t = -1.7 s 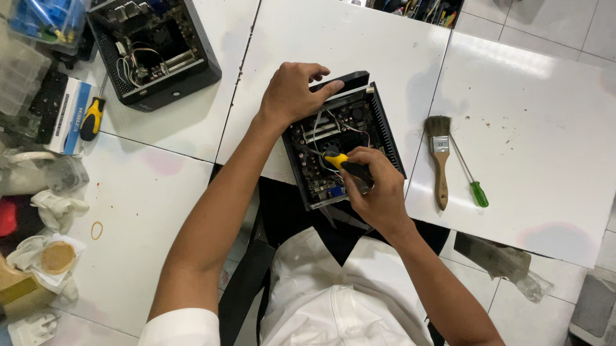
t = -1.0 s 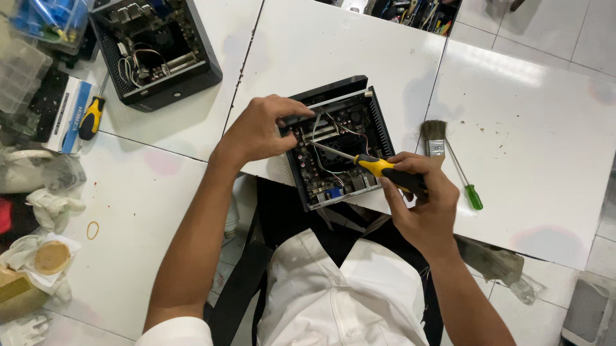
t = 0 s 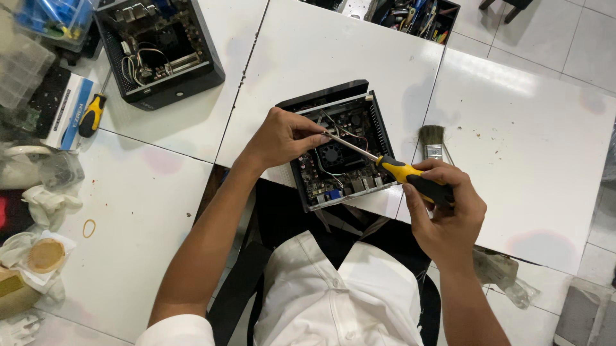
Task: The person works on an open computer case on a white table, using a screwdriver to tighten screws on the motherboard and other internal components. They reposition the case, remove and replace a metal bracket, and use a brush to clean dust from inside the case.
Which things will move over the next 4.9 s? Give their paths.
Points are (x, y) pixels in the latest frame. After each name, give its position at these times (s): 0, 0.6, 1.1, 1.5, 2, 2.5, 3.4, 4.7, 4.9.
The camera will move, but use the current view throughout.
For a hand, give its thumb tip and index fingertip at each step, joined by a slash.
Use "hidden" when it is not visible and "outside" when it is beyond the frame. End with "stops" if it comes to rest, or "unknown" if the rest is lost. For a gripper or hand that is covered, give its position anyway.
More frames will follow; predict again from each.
yellow and black screwdriver: (395, 168) (399, 170) (399, 171) (399, 172) (372, 196) (370, 190) (408, 180) (413, 175) (418, 177)
left hand: (324, 139)/(327, 132) (330, 141)/(333, 134) (331, 141)/(334, 133) (330, 142)/(334, 134) (321, 147)/(322, 147) (329, 134)/(332, 135) (337, 107)/(342, 87) (335, 109)/(346, 82) (333, 109)/(339, 90)
right hand: (406, 182)/(424, 177) (413, 186)/(431, 178) (414, 187)/(433, 179) (416, 187)/(434, 179) (387, 208)/(375, 200) (384, 200)/(369, 194) (422, 194)/(404, 187) (425, 190)/(406, 182) (429, 191)/(411, 188)

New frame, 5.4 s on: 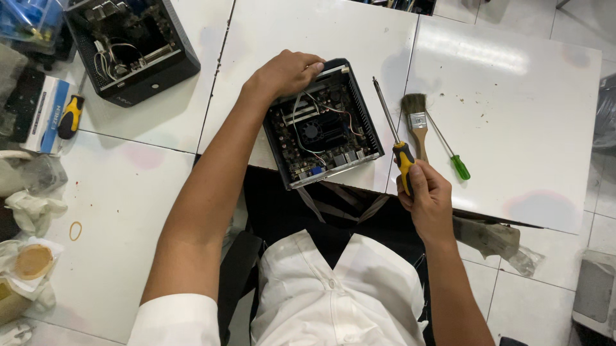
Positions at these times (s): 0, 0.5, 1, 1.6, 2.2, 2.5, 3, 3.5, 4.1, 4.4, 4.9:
open black mini computer case: (323, 127) (335, 128) (342, 132) (320, 132) (327, 140) stops
yellow and black screwdriver: (401, 151) (402, 148) (402, 150) (414, 146) (398, 143) (384, 143) (375, 141) (369, 137) (364, 129) stops
left hand: (323, 66)/(323, 64) (327, 78)/(317, 77) (319, 90)/(307, 85) (304, 94)/(300, 91) (296, 90)/(295, 90) (298, 94)/(300, 87) (301, 95)/(298, 86) stops
right hand: (414, 165)/(396, 168) (414, 163)/(397, 168) (414, 163)/(401, 173) (428, 162)/(407, 158) (411, 157)/(398, 157) (397, 157)/(387, 154) (384, 154)/(379, 148) (373, 147)/(374, 142) (366, 138)/(374, 130) (365, 137)/(373, 128) (361, 135)/(370, 126)

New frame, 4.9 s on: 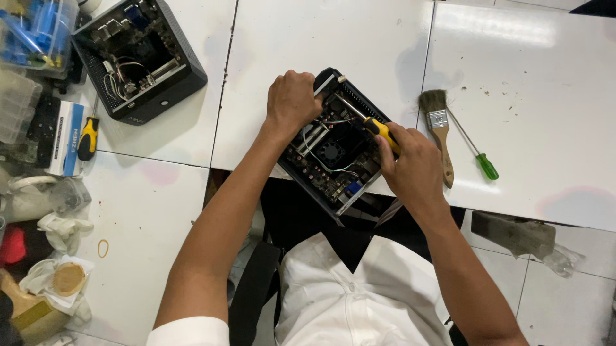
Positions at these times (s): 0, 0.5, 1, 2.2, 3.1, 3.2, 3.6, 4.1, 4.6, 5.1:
yellow and black screwdriver: (375, 127) (373, 126) (374, 125) (376, 125) (380, 119) (381, 116) (383, 119) (372, 126) stops
right hand: (376, 139)/(385, 127) (375, 137)/(383, 127) (375, 135)/(385, 126) (386, 143)/(390, 128) (396, 134)/(398, 122) (403, 125)/(397, 120) (396, 137)/(404, 120) (387, 138)/(387, 132) (387, 137)/(385, 131) (394, 130)/(385, 128)

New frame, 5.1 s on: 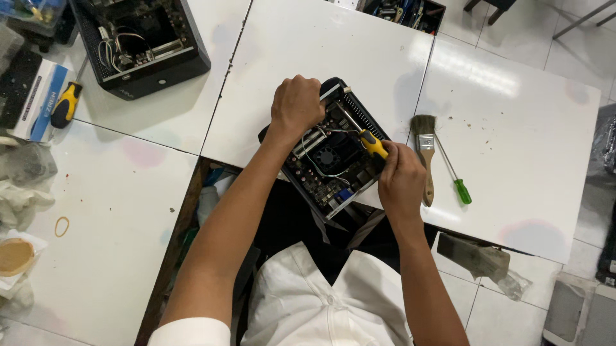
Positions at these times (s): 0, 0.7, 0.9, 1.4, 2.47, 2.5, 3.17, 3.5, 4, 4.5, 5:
right hand: (389, 148)/(381, 145) (377, 167)/(385, 149) (391, 153)/(391, 139) (379, 153)/(390, 151) (369, 169)/(382, 161) (369, 167)/(381, 161) (386, 148)/(387, 147) (372, 158)/(383, 145) (360, 157)/(373, 139) (360, 157)/(370, 138) (354, 146)/(372, 134)

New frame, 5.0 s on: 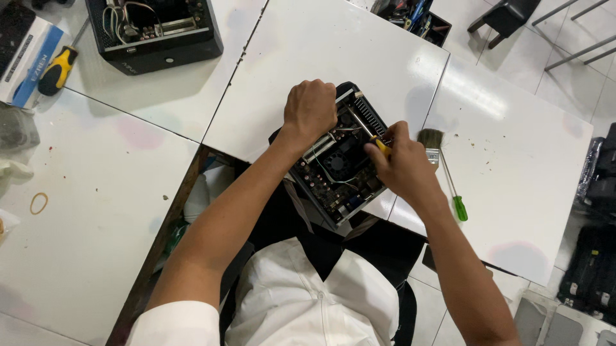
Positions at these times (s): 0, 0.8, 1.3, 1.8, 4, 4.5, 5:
yellow and black screwdriver: (379, 144) (424, 152) (401, 126) (396, 131) stops
wooden-handled paintbrush: (431, 158) (431, 158) (431, 158) (431, 158) hidden hidden (363, 130)
left hand: (332, 103)/(325, 105) (310, 124)/(307, 107) (320, 111)/(317, 96) (335, 108)/(334, 95) unknown
right hand: (364, 151)/(383, 141) (418, 165)/(428, 149) (402, 139)/(412, 118) (424, 189)/(440, 176) unknown

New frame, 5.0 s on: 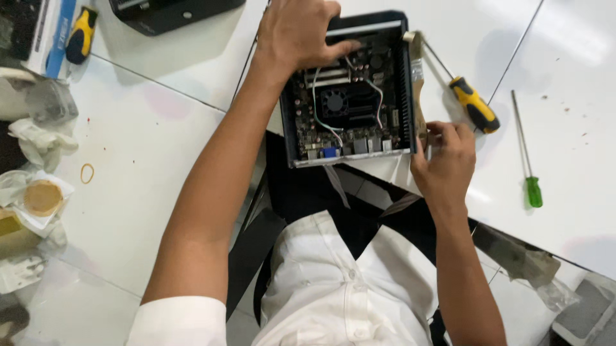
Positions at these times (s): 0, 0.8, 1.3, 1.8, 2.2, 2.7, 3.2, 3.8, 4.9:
open black mini computer case: hidden (350, 90) (349, 90) (348, 90) (348, 90) (348, 88) (357, 106) (361, 108) (377, 95)
wooden-handled paintbrush: (418, 86) hidden hidden hidden hidden hidden (363, 282) hidden hidden
right hand: (420, 135)/(430, 125) (337, 82)/(338, 87) (337, 72)/(332, 99) (327, 85)/(354, 117) (304, 62)/(317, 86) (308, 55)/(334, 85) (371, 72)/(357, 96) (390, 66)/(372, 98) (462, 53)/(458, 83)

